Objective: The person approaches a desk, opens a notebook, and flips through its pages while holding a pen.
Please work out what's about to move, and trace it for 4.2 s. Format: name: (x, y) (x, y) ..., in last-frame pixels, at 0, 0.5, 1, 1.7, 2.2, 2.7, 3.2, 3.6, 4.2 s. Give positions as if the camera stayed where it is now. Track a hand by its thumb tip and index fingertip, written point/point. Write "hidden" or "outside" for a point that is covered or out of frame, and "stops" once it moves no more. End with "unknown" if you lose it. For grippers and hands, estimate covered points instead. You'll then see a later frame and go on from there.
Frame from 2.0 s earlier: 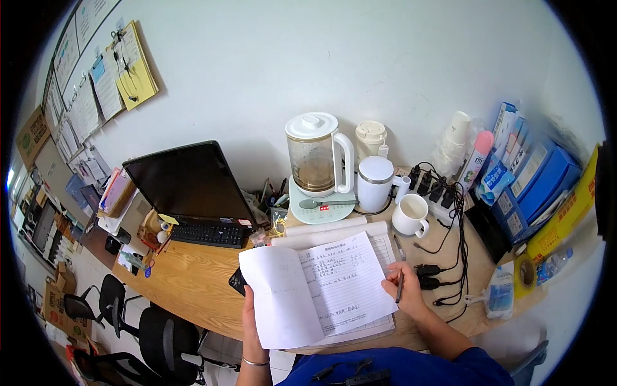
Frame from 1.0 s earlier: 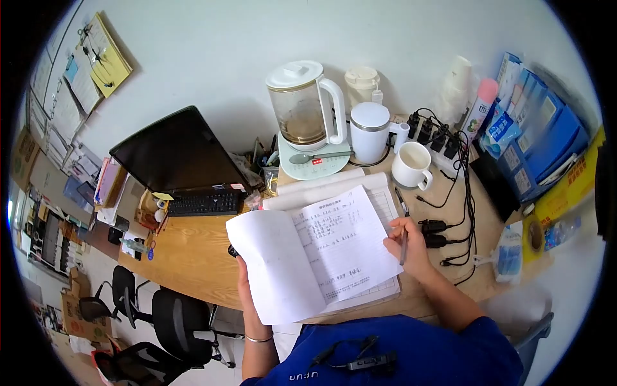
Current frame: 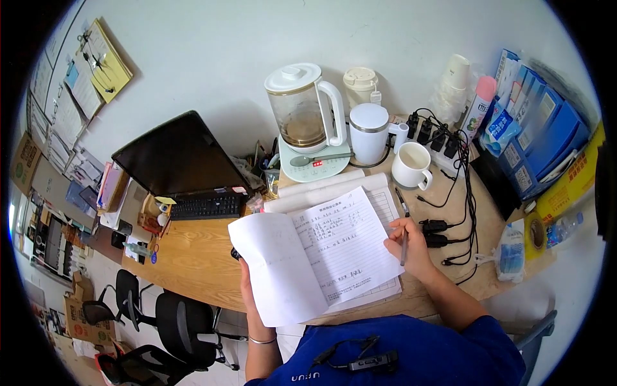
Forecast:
white lined notebook: (311, 259) (311, 258) (339, 245) (313, 255) (312, 258) stops
left hand: (241, 260)/(267, 245) (246, 258)/(270, 245) (292, 238)/(309, 235) (241, 258)/(268, 247) (240, 263)/(266, 251) stops

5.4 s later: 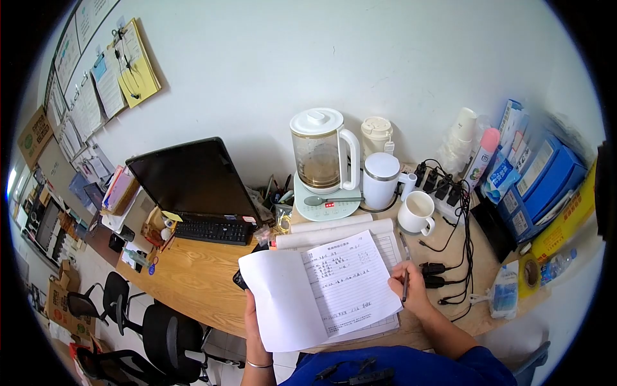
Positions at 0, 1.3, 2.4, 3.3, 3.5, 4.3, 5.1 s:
white lined notebook: (316, 292) (316, 293) (314, 295) (328, 291) (346, 282) (317, 293) (318, 292)
left hand: (248, 290)/(273, 280) (248, 289)/(274, 279) (248, 290)/(274, 281) (278, 276)/(298, 273) (298, 269)/(316, 272) (246, 290)/(269, 280) (247, 291)/(272, 281)

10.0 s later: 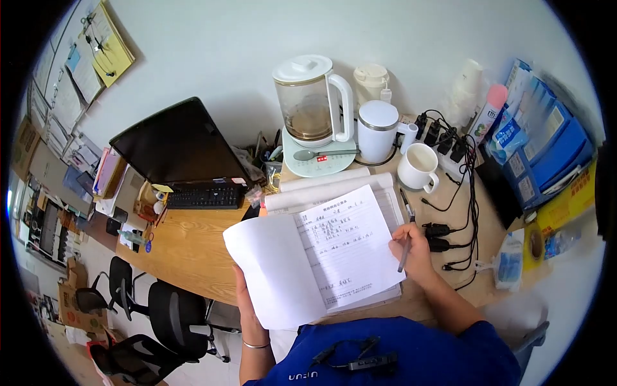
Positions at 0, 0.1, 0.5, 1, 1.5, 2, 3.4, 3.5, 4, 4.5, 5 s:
white lined notebook: (311, 260) (312, 259) (311, 260) (312, 260) (312, 259) (312, 259) (311, 263) (311, 264) (335, 253) (316, 260) (315, 263)

